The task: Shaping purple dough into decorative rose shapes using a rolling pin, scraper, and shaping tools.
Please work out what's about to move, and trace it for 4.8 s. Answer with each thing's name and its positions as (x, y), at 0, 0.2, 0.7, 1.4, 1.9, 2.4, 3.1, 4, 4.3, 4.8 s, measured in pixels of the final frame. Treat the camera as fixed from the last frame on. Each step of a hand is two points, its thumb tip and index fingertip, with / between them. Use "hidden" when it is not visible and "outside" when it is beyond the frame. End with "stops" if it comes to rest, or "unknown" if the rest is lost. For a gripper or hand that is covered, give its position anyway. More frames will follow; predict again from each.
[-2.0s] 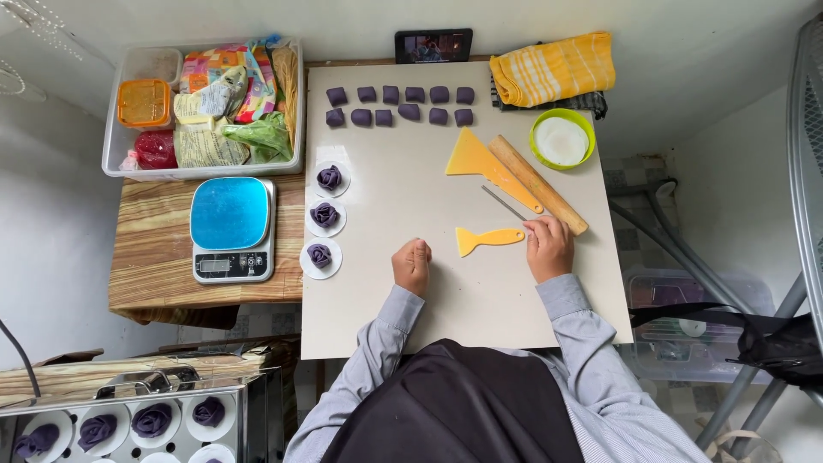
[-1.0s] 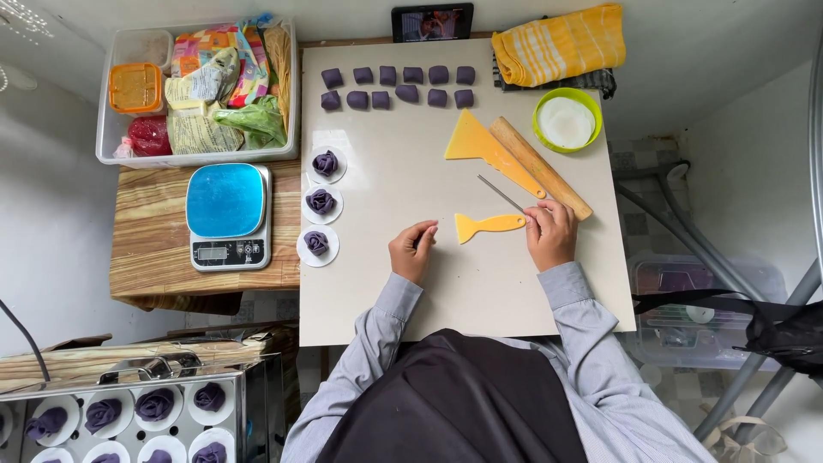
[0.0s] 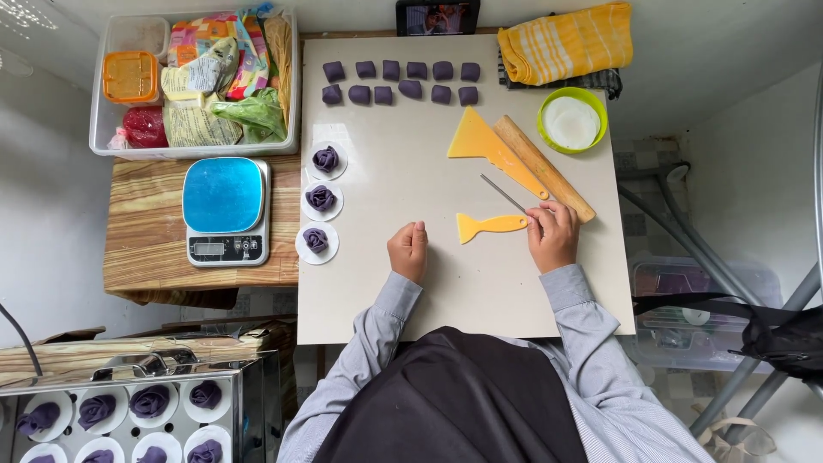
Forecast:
left hand: (418, 223)/(426, 243) (428, 222)/(430, 218) (416, 221)/(417, 219) (420, 221)/(419, 216) (430, 224)/(423, 229) (426, 222)/(423, 232) (434, 226)/(433, 230) (419, 226)/(428, 240) (424, 224)/(425, 216) (418, 225)/(426, 224)

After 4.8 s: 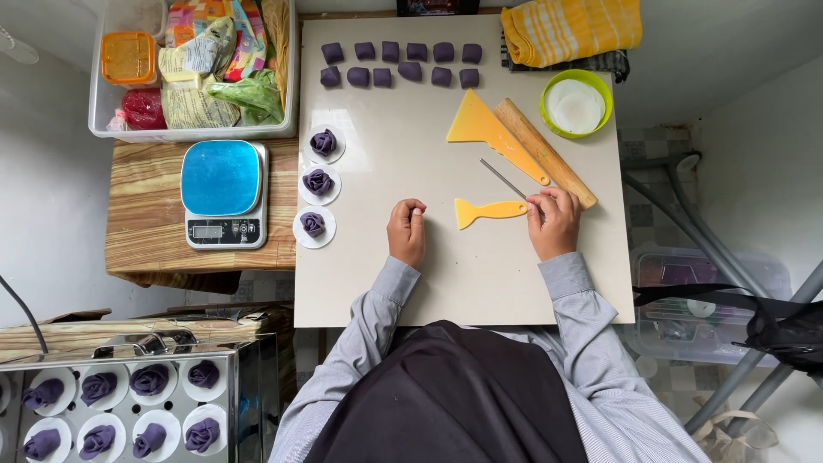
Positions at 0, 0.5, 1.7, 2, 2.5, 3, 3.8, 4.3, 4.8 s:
left hand: (415, 209)/(423, 208) (428, 209)/(417, 204) (429, 209)/(430, 208) (421, 209)/(424, 235) (428, 211)/(427, 219) (428, 209)/(428, 205) (422, 209)/(428, 232) (423, 207)/(413, 204) (422, 208)/(421, 201)

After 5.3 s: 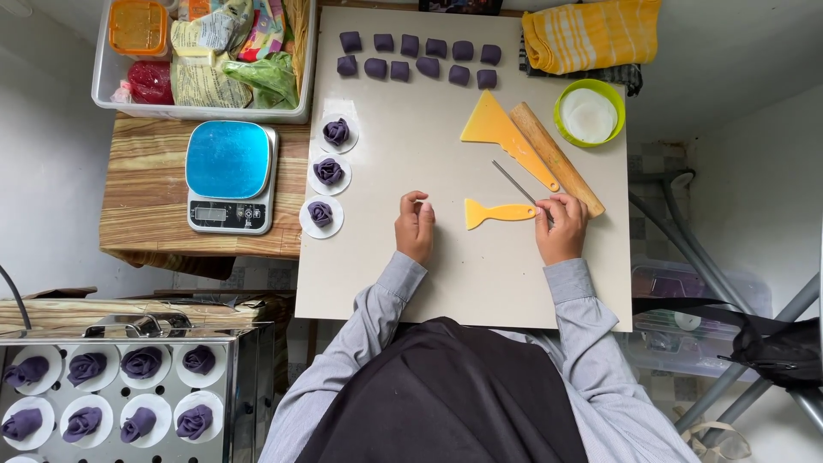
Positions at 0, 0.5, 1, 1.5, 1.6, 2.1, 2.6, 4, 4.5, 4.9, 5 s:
left hand: (423, 205)/(425, 199) (439, 207)/(441, 227) (433, 211)/(432, 201) (449, 212)/(437, 203) (447, 209)/(434, 209) (434, 201)/(437, 227) (439, 201)/(433, 187) (443, 205)/(433, 188) (449, 208)/(441, 199) (439, 206)/(436, 208) (439, 205)/(436, 205)
right hand: (541, 208)/(540, 207) (540, 208)/(539, 207) (540, 208)/(539, 207) (540, 208)/(539, 207) (539, 208)/(538, 207) (539, 207)/(538, 205) (539, 208)/(540, 202) (476, 258)/(494, 225) (528, 243)/(552, 216) (502, 248)/(503, 224) (505, 248)/(510, 225)

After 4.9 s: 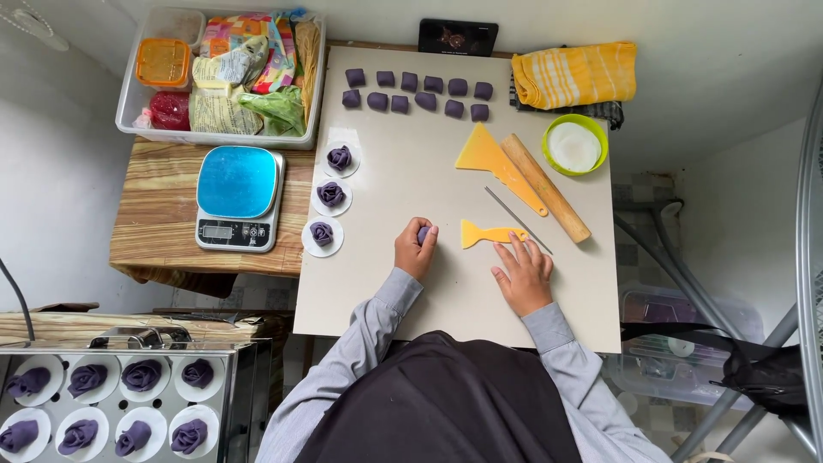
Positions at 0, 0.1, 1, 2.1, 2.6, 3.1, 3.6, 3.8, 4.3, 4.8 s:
purple dough piece: (423, 234) (425, 235) (439, 237) (457, 244) (453, 248) (447, 240) (452, 240) stops
small yellow scraper: (492, 234) (499, 235) (523, 234) stops
left hand: (434, 228)/(432, 230) (435, 228)/(432, 228) (439, 241)/(445, 222) (454, 249)/(454, 233) (459, 250)/(456, 241) (445, 238)/(442, 238) (451, 243)/(447, 245) stops
right hand: (495, 269)/(495, 247) (498, 269)/(502, 247) (440, 255)/(445, 234) (460, 250)/(456, 248) (455, 248)/(457, 252) (447, 246)/(453, 245) (458, 245)/(459, 250) (455, 247)/(456, 231) (465, 239)/(461, 241) (459, 242)/(459, 233)

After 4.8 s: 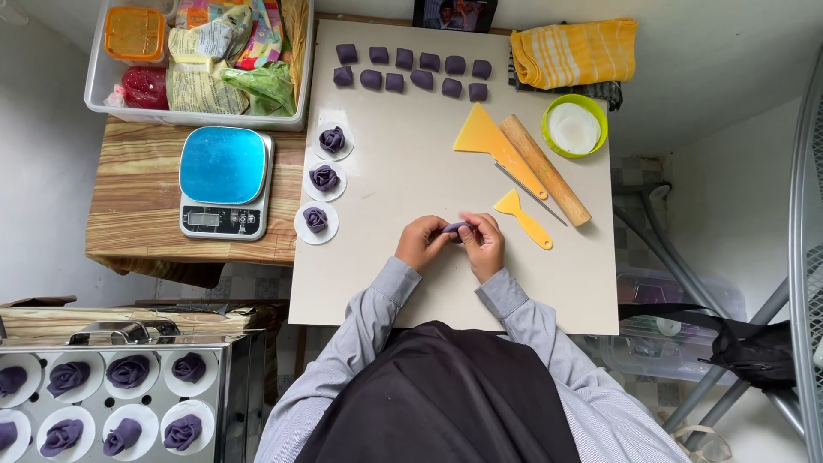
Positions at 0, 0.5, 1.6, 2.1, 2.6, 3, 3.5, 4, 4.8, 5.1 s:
purple dough piece: (455, 228) (453, 228) (450, 227) (452, 231) (456, 229) (452, 229) (436, 219) (447, 229) (454, 228) (456, 227)
left hand: (453, 233)/(451, 231) (454, 233)/(451, 234) (454, 233)/(449, 224) (455, 236)/(453, 229) (463, 234)/(460, 229) (447, 224)/(446, 223) (431, 213)/(431, 209) (449, 235)/(445, 201) (447, 224)/(449, 228) (458, 233)/(455, 216)
right hand: (461, 225)/(462, 216) (457, 226)/(456, 225) (468, 222)/(467, 223) (464, 226)/(461, 235) (463, 226)/(461, 225) (461, 235)/(469, 206) (479, 239)/(464, 236) (457, 227)/(459, 220) (464, 227)/(462, 214) (463, 223)/(461, 224)

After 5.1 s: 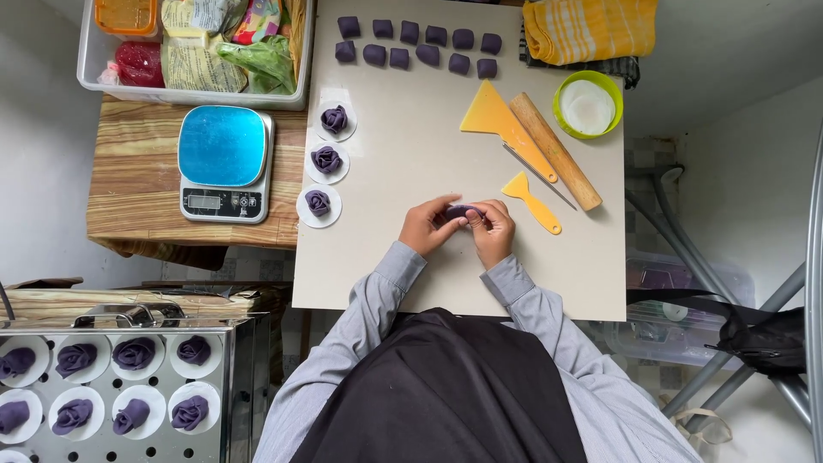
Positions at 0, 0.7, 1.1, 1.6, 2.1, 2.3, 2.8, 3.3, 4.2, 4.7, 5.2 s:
purple dough piece: (462, 212) (464, 215) (458, 216) (456, 219) (443, 227) (444, 217) (454, 215) (445, 213) stops
wooden rolling pin: (554, 152) (554, 152) (554, 152) (554, 152) (554, 152) (554, 152) (554, 152) (535, 147) (447, 201) (450, 210) (448, 209)
left hand: (464, 219)/(461, 201) (434, 204)/(440, 164) (320, 121)/(306, 98) (455, 223)/(450, 227) (451, 221)/(446, 218) (454, 225)/(442, 198) (462, 235)/(456, 201) (456, 230)/(441, 192) (432, 165)/(398, 133) (433, 188)/(406, 154) (430, 185)/(408, 150)
right hand: (468, 209)/(467, 210) (466, 209)/(466, 207) (462, 212)/(468, 214) (471, 206)/(475, 182) (452, 218)/(462, 190) (456, 204)/(454, 203) (522, 185)/(531, 174) (542, 179)/(560, 159) (466, 181)/(466, 148) (469, 202)/(474, 168) (464, 200)/(472, 168)

